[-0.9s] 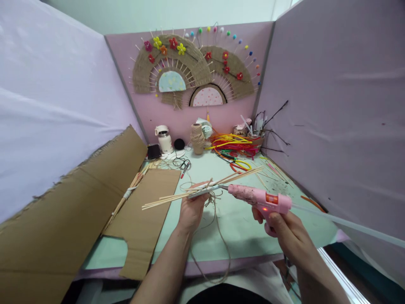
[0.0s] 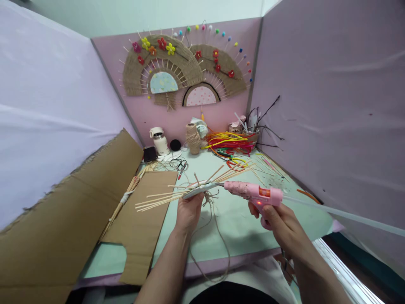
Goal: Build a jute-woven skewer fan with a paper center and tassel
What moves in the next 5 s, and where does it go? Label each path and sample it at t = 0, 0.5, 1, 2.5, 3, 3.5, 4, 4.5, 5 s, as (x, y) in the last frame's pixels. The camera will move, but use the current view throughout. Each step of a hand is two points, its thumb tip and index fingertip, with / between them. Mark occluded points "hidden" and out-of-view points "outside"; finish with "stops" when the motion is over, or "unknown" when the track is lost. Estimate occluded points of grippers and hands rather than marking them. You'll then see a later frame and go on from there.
pink hot glue gun: (258, 195) (257, 193) (257, 193) (273, 194) stops
length of jute twine: (220, 236) (222, 235) (223, 235) (221, 235) (219, 230) stops
right hand: (261, 203)/(256, 216) (259, 200)/(255, 213) (259, 200)/(255, 213) (228, 200)/(225, 189) (224, 180)/(224, 187) (223, 177)/(224, 186) (223, 176)/(223, 184) (222, 178)/(223, 187) (220, 180)/(223, 191)

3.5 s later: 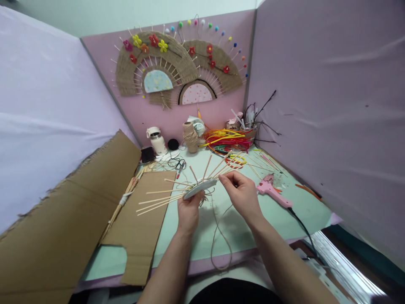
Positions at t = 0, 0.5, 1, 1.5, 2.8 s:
right hand: (220, 175)/(222, 184) (220, 174)/(221, 182) (219, 176)/(220, 185) (218, 178)/(220, 189) (227, 187)/(224, 179)

